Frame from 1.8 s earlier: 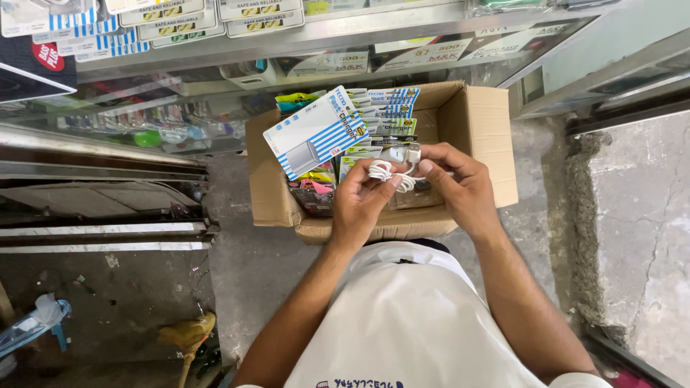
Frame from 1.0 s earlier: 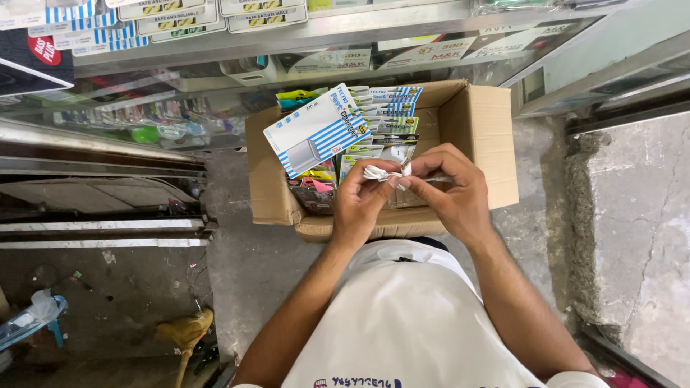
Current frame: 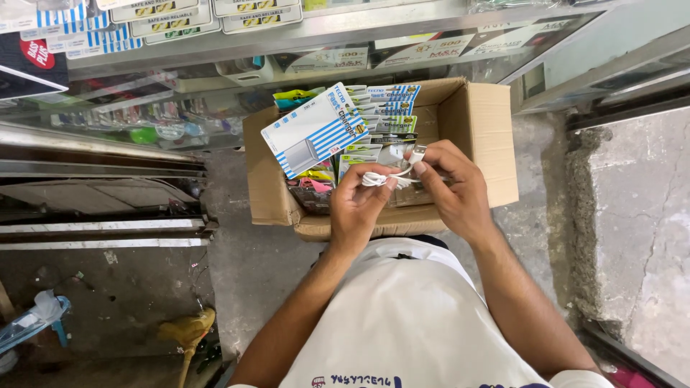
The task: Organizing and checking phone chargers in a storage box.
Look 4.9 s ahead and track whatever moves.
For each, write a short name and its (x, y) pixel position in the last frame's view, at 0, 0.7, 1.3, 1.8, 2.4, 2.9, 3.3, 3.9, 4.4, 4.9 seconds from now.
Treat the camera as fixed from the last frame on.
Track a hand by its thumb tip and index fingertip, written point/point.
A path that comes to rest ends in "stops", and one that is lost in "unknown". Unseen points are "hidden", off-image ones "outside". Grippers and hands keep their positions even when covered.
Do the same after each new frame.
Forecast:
white coiled USB cable: (389, 179) (385, 175) (388, 180) (385, 174) (391, 166) (390, 164) (390, 180) (416, 181) (434, 180) (484, 195)
left hand: (391, 184)/(387, 172) (383, 178)/(379, 164) (389, 182)/(383, 167) (387, 183)/(379, 153) (393, 179)/(385, 171) (394, 179)/(384, 167) (395, 184)/(385, 174) (394, 192)/(404, 177) (426, 194)/(421, 177) (427, 191)/(422, 173)
right hand: (418, 167)/(410, 157) (414, 174)/(419, 163) (403, 176)/(398, 166) (404, 174)/(408, 163) (396, 181)/(402, 169) (397, 178)/(403, 171) (406, 178)/(402, 175) (424, 162)/(415, 152) (445, 160)/(440, 152) (475, 175)/(467, 169)

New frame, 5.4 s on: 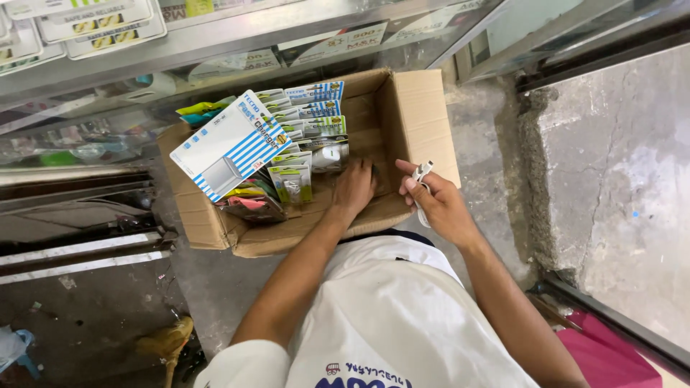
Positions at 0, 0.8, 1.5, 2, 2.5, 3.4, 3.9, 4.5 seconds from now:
white coiled USB cable: (420, 192) (352, 197) (338, 218) (362, 206) (378, 202) (343, 190) (335, 186) (330, 174)
grey wall charger: (374, 172) (295, 189) (291, 193) (319, 184) (334, 184) (291, 193) (278, 189) (266, 181)
left hand: (373, 177)/(369, 162) (280, 193)/(288, 166) (280, 199)/(284, 168) (312, 191)/(308, 159) (330, 191)/(320, 159) (284, 203)/(276, 173) (270, 202)/(261, 170) (260, 195)/(254, 169)
right hand: (408, 183)/(398, 172) (337, 198)/(333, 190) (318, 208)/(323, 204) (344, 197)/(351, 191) (359, 192)/(361, 188) (335, 209)/(327, 178) (334, 203)/(333, 173) (352, 181)/(350, 152)

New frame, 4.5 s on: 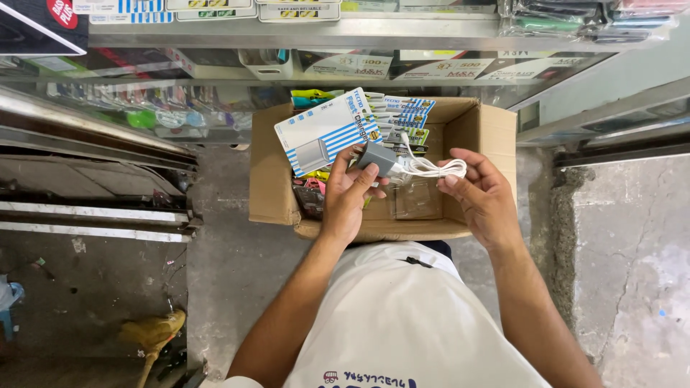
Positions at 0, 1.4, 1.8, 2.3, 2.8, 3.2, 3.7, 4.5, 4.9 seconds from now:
white coiled USB cable: (431, 168) (418, 192) (387, 186) (397, 199) (397, 200) hidden hidden hidden (417, 205)
grey wall charger: (377, 160) (380, 156) (413, 172) (422, 182) (421, 181) (422, 183) (409, 182) (405, 186) (397, 184)
left hand: (373, 169)/(366, 149) (381, 166)/(374, 143) (409, 188)/(411, 158) (412, 193)/(419, 168) (417, 191)/(416, 168) (421, 201)/(421, 161) (412, 198)/(403, 165) (417, 195)/(399, 168) (420, 192)/(390, 164)
right hand: (453, 177)/(455, 153) (434, 201)/(436, 179) (433, 187)/(439, 164) (425, 191)/(441, 187) (436, 181)/(439, 177) (441, 178)/(443, 173) (423, 194)/(431, 186) (416, 197)/(422, 188) (436, 186)/(432, 171)

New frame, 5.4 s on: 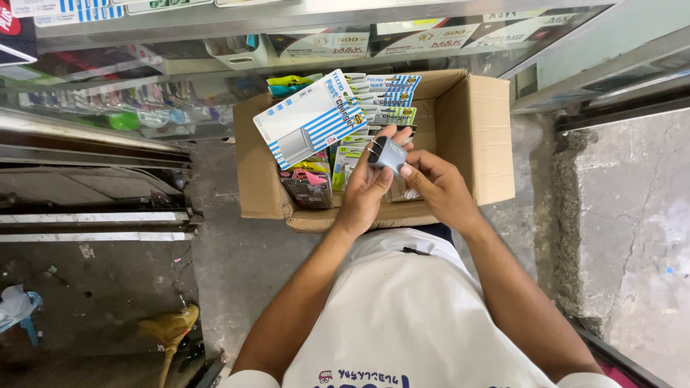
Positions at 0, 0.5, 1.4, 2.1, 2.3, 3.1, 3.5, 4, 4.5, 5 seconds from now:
white coiled USB cable: (411, 193) (419, 197) (425, 144) (416, 161) (416, 161) (416, 161) hidden hidden hidden hidden
grey wall charger: (388, 155) (376, 155) (371, 182) (370, 186) (368, 185) (392, 193) (385, 182) (381, 182) (411, 175) (409, 169)
clear plastic blister tray: (409, 187) (409, 187) (409, 187) (404, 188) (401, 188) (430, 187) (413, 173) (434, 174) (431, 182) (431, 170)
left hand: (392, 169)/(393, 129) (370, 149)/(385, 137) (378, 180)/(377, 171) (378, 185)/(374, 174) (378, 185)/(374, 173) (400, 201)/(403, 188) (395, 187)/(394, 174) (385, 186)/(388, 170) (409, 192)/(415, 161) (409, 198)/(415, 161)
right hand: (404, 171)/(398, 170) (409, 171)/(407, 176) (430, 141)/(436, 140) (409, 186)/(432, 157) (422, 182)/(435, 156) (442, 176)/(436, 149) (461, 153)/(438, 136) (450, 160)/(431, 144) (442, 165)/(415, 156) (437, 161)/(411, 151)

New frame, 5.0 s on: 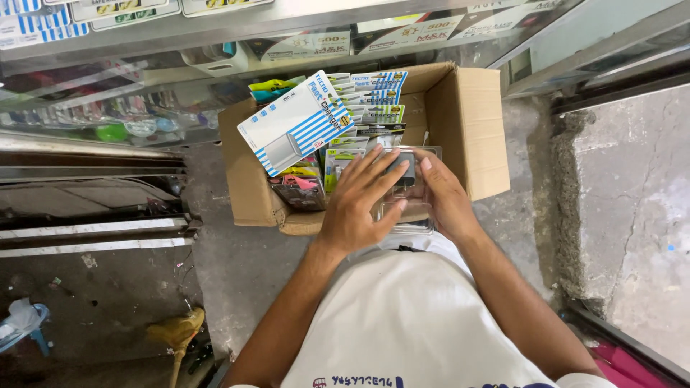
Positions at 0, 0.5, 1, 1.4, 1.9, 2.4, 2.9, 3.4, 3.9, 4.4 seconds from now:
grey wall charger: (401, 170) (403, 158) (400, 159) (403, 152) (404, 150) (401, 159) (402, 158) (398, 158) (397, 161) (405, 158)
left hand: (401, 201)/(406, 163) (403, 181)/(386, 137) (408, 191)/(405, 153) (402, 178)/(409, 156) (407, 181)/(410, 154) (402, 185)/(405, 169) (408, 184)/(408, 167) (401, 183)/(403, 172) (400, 186)/(404, 168) (411, 185)/(412, 154)
right hand: (429, 161)/(403, 151) (411, 168)/(407, 145) (415, 164)/(403, 151) (425, 156)/(406, 150) (435, 148)/(406, 146) (422, 156)/(403, 155) (424, 156)/(405, 153) (423, 154)/(401, 162) (417, 159)/(398, 159) (424, 154)/(404, 155)

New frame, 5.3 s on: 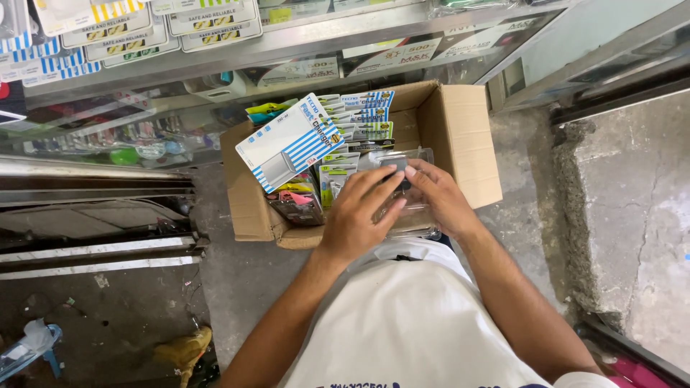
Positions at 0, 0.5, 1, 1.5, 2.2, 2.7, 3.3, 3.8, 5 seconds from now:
white coiled USB cable: hidden hidden hidden hidden (419, 169) (404, 169) (408, 173) (415, 180) (369, 190)
grey wall charger: (396, 172) (396, 169) (395, 167) (406, 167) (378, 165) (345, 178) (346, 170) (340, 158) (350, 161)
clear plastic blister tray: (404, 192) (404, 190) (404, 188) (414, 189) (392, 185) (360, 198) (361, 192) (356, 178) (362, 183)
left hand: (403, 203)/(400, 173) (403, 200)/(398, 169) (396, 191)/(397, 173) (393, 192)/(387, 161) (369, 173)/(373, 165) (337, 186)/(341, 176) (338, 177)/(345, 164) (332, 166)/(336, 151) (358, 182)/(346, 151)
right hand: (411, 171)/(398, 166) (420, 163)/(396, 164) (419, 162)/(398, 166) (418, 170)/(409, 162) (438, 158)/(425, 161) (400, 187)/(397, 175) (409, 196)/(407, 187) (411, 196)/(409, 178) (373, 204)/(367, 192)

